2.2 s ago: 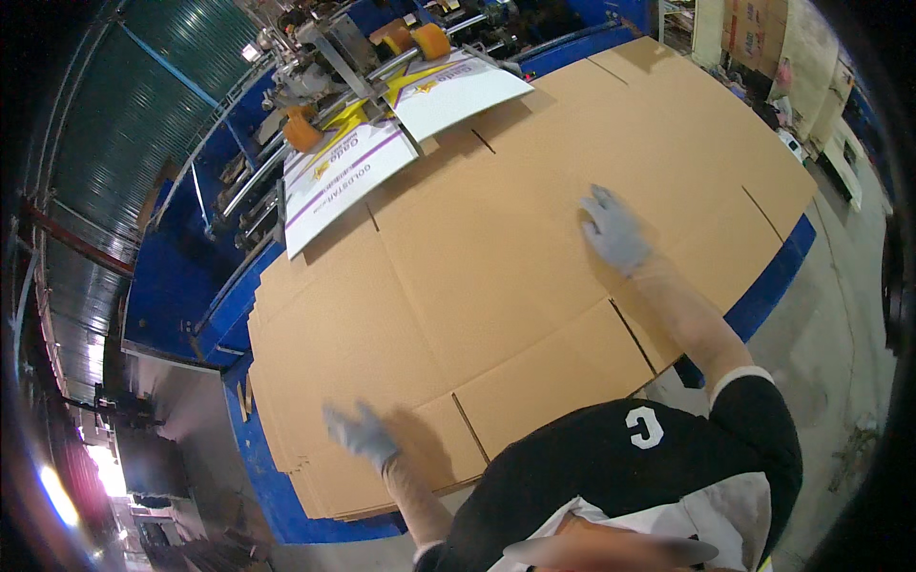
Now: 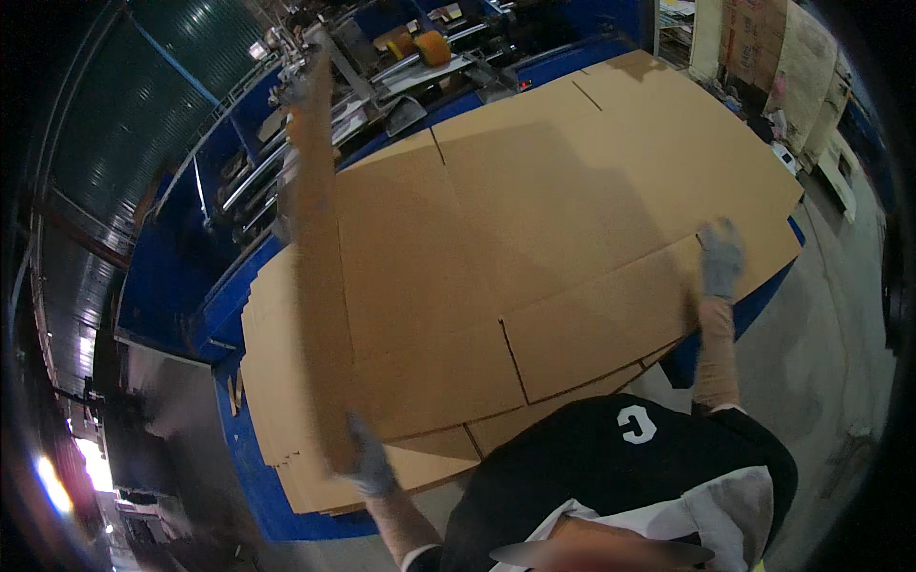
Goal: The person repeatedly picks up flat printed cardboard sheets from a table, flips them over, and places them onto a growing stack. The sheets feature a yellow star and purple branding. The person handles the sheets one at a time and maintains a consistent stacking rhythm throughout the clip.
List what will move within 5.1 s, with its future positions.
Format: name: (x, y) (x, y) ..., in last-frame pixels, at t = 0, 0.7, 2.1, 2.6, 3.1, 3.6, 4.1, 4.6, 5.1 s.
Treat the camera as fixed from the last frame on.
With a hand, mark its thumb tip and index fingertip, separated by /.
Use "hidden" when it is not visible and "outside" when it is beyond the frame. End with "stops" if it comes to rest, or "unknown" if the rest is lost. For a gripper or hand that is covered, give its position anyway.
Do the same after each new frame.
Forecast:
printed cardboard sheet: (494, 250) (492, 250) (409, 189) (409, 189) (409, 189) (409, 189) hidden hidden hidden
printed cardboard sheet: (444, 450) (444, 450) (444, 450) (444, 450) (530, 448) (608, 417) (630, 441) (627, 472) (583, 389)
left hand: (342, 415)/(329, 406) (375, 412)/(363, 387) (436, 464)/(406, 451) (390, 544)/(384, 543) (424, 555)/(408, 544) (529, 517)/(544, 499) (479, 537)/(462, 532) (384, 543)/(368, 544) (520, 478)/(529, 452)
right hand: (707, 234)/(712, 218) (672, 238)/(666, 205) (601, 273)/(598, 258) (703, 333)/(708, 315) (721, 349)/(726, 327) (655, 340)/(597, 342) (702, 350)/(697, 333) (791, 375)/(799, 361) (657, 413)/(634, 406)

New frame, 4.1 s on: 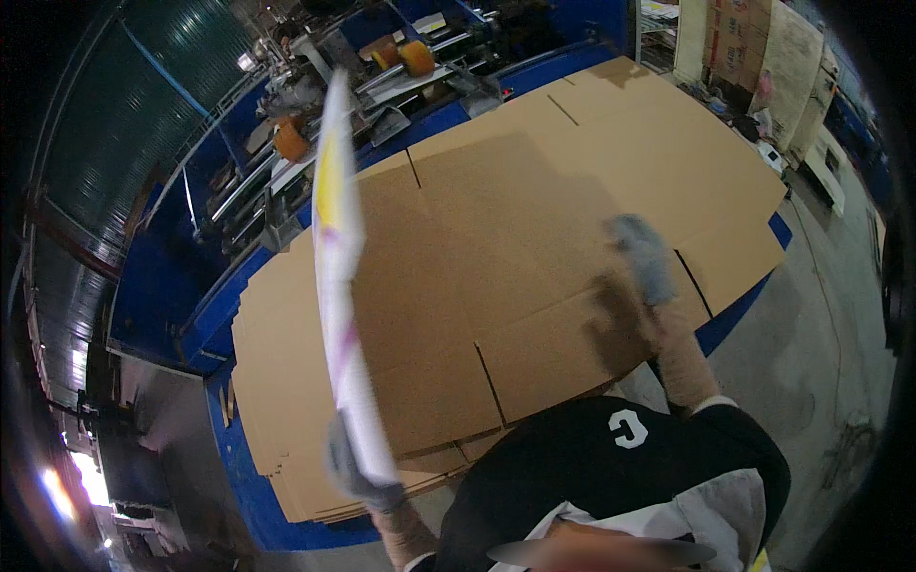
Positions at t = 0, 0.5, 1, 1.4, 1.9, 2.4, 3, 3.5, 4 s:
printed cardboard sheet: (494, 265) (479, 281) (454, 238) (447, 236) (348, 210) (348, 210) (348, 210) (348, 210) hidden
printed cardboard sheet: (286, 365) (286, 365) (286, 365) (286, 365) (286, 365) (409, 440) (438, 484) (501, 357) (530, 356)
left hand: (365, 434)/(344, 421) (285, 459)/(268, 456) (439, 402)/(444, 368) (412, 353)/(416, 321) (342, 466)/(322, 488) (356, 514)/(345, 513) (370, 524)/(344, 513) (496, 478)/(484, 459) (301, 490)/(292, 488)
right hand: (621, 242)/(614, 229) (749, 269)/(757, 257) (581, 313)/(551, 304) (539, 278)/(519, 269) (586, 247)/(581, 228) (637, 250)/(641, 230) (561, 226)/(549, 255) (544, 207)/(516, 213) (776, 288)/(782, 281)

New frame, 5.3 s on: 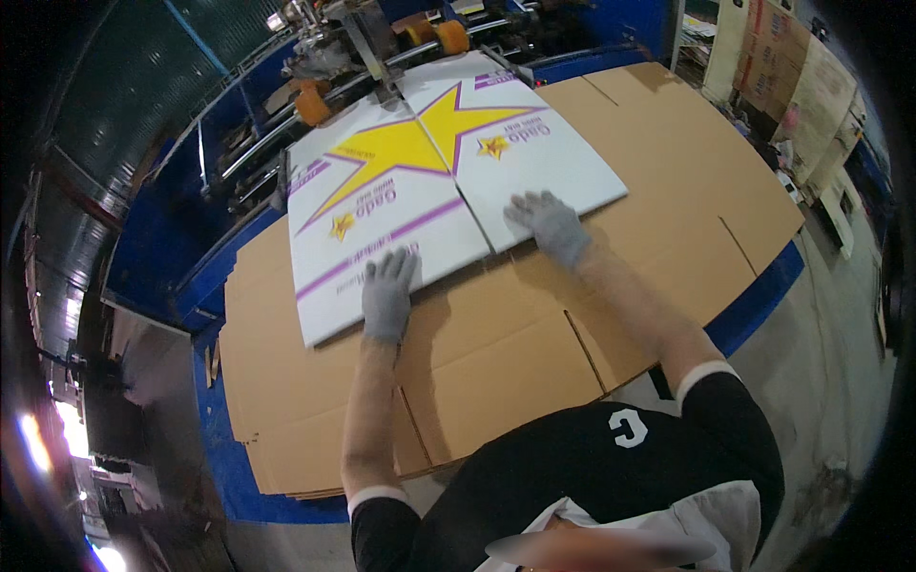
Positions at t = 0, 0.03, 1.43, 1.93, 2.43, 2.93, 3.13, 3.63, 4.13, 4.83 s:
printed cardboard sheet: (444, 164) (441, 163) (403, 127) (403, 127) (403, 127) hidden hidden hidden hidden hidden
printed cardboard sheet: (508, 286) (508, 286) (480, 284) (523, 264) (512, 265) (508, 252) (496, 228) (500, 270) (428, 163) (428, 163)
printed cardboard sheet: hidden hidden hidden (542, 385) (542, 385) (542, 385) (542, 385) (542, 385) (542, 385) (503, 289)
left hand: (402, 288)/(410, 255) (399, 277)/(406, 243) (283, 496)/(252, 483) (441, 422)/(456, 389) (288, 402)/(276, 398) (355, 404)/(342, 385) (432, 393)/(440, 366) (434, 359)/(443, 335) (363, 385)/(332, 373) (324, 498)/(312, 497)
right hand: (533, 224)/(513, 210) (527, 214)/(507, 200) (555, 251)/(551, 277) (500, 131)/(468, 161) (740, 270)/(750, 265) (706, 252)/(719, 231) (625, 293)/(607, 265) (579, 295)/(555, 282) (578, 189)/(576, 177) (647, 280)/(649, 266)

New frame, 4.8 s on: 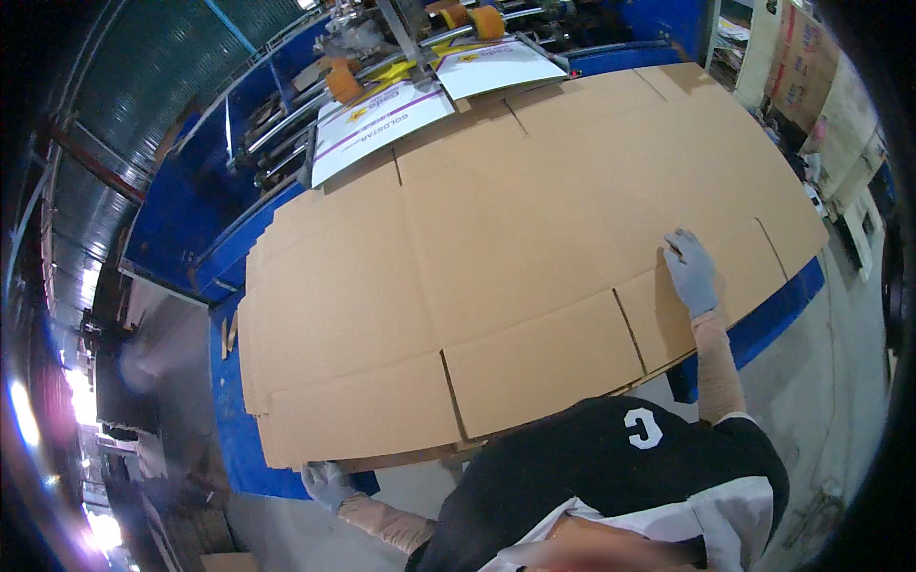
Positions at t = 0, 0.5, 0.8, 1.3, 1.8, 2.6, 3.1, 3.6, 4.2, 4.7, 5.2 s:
printed cardboard sheet: (515, 243) (482, 268) (535, 236) (570, 212) (546, 219) (526, 210) (432, 117) (432, 117) (432, 117) (432, 117) hidden
printed cardboard sheet: hidden hidden (298, 321) (298, 321) (298, 321) (298, 321) (298, 321) (298, 321) (492, 287) (565, 229) (548, 226)
left hand: (314, 461)/(303, 459) (286, 471)/(261, 451) (452, 396)/(471, 363) (395, 372)/(374, 353) (309, 387)/(291, 383) (458, 343)/(468, 316) (394, 320)/(363, 304) (324, 442)/(320, 447) (330, 466)/(310, 455) (497, 395)/(502, 365) (301, 375)/(296, 372)
right hand: (670, 251)/(672, 236) (611, 214)/(589, 231) (569, 122)/(526, 149) (666, 238)/(659, 232) (785, 276)/(786, 267) (631, 280)/(610, 257) (596, 174)/(601, 144) (718, 266)/(733, 247) (643, 247)/(636, 240) (593, 132)/(550, 148) (725, 237)/(730, 234)

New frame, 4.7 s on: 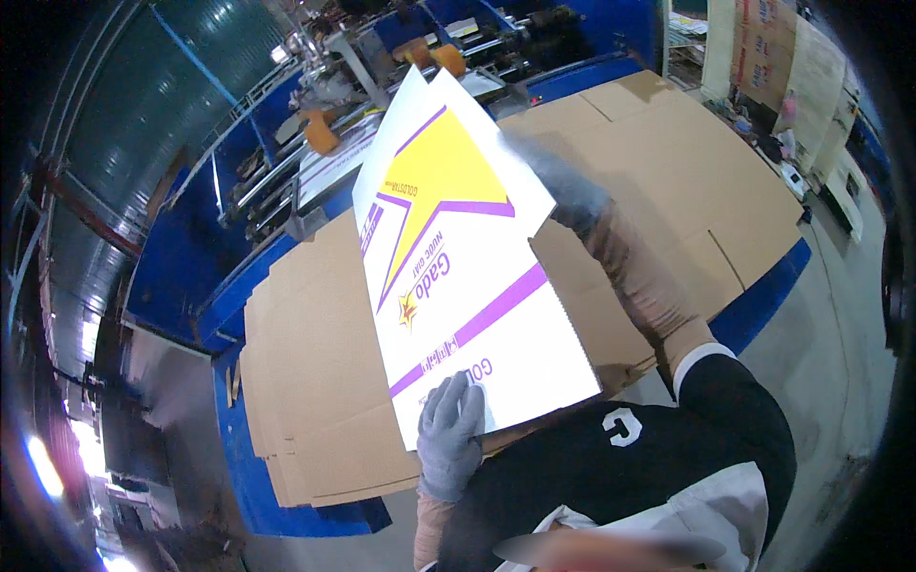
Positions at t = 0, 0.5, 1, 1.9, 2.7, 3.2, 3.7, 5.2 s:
printed cardboard sheet: (515, 250) (506, 250) (483, 262) (476, 240) (452, 238) (452, 238) (452, 238) hidden
printed cardboard sheet: (315, 365) (315, 365) (315, 365) (315, 365) (315, 365) (571, 465) (609, 448) (619, 553)
left hand: (469, 420)/(467, 390) (281, 412)/(278, 411) (299, 425)/(286, 417) (432, 370)/(441, 342) outside outside outside outside
right hand: (519, 151)/(486, 174) (693, 230)/(699, 227) (770, 249)/(768, 234) (559, 306)/(533, 294) (722, 435)/(726, 419) (718, 447)/(722, 430) (664, 519)/(649, 505) (802, 449)/(812, 432)

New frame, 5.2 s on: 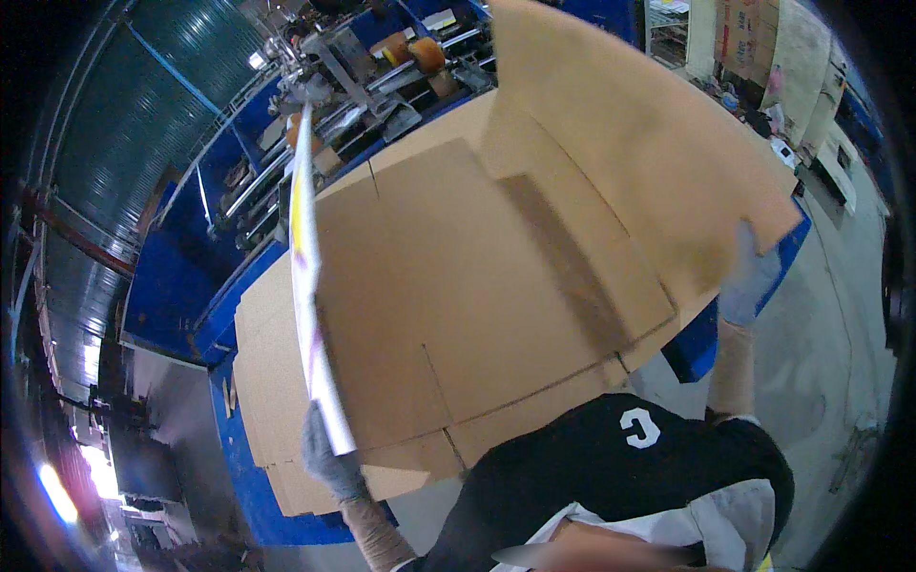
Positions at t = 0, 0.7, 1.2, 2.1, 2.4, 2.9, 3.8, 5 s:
printed cardboard sheet: (479, 265) (457, 259) (447, 190) (480, 166) (480, 166) (480, 166) hidden hidden
printed cardboard sheet: (494, 426) (494, 426) (494, 426) (494, 426) (494, 426) (588, 287) (558, 286) (509, 329)
left hand: (331, 423)/(316, 409) (442, 384)/(450, 357) (417, 303)/(407, 274) (475, 391)/(457, 374) (521, 391)/(513, 376) (463, 409)/(456, 403) (549, 425)/(562, 399) (290, 476)/(287, 470)
right hand: (730, 230)/(738, 213) (573, 310)/(552, 298) (500, 221)/(486, 204) (555, 333)/(545, 320) (552, 335)/(546, 326) (547, 326)/(536, 316) (525, 140)/(493, 127) (780, 298)/(775, 280)

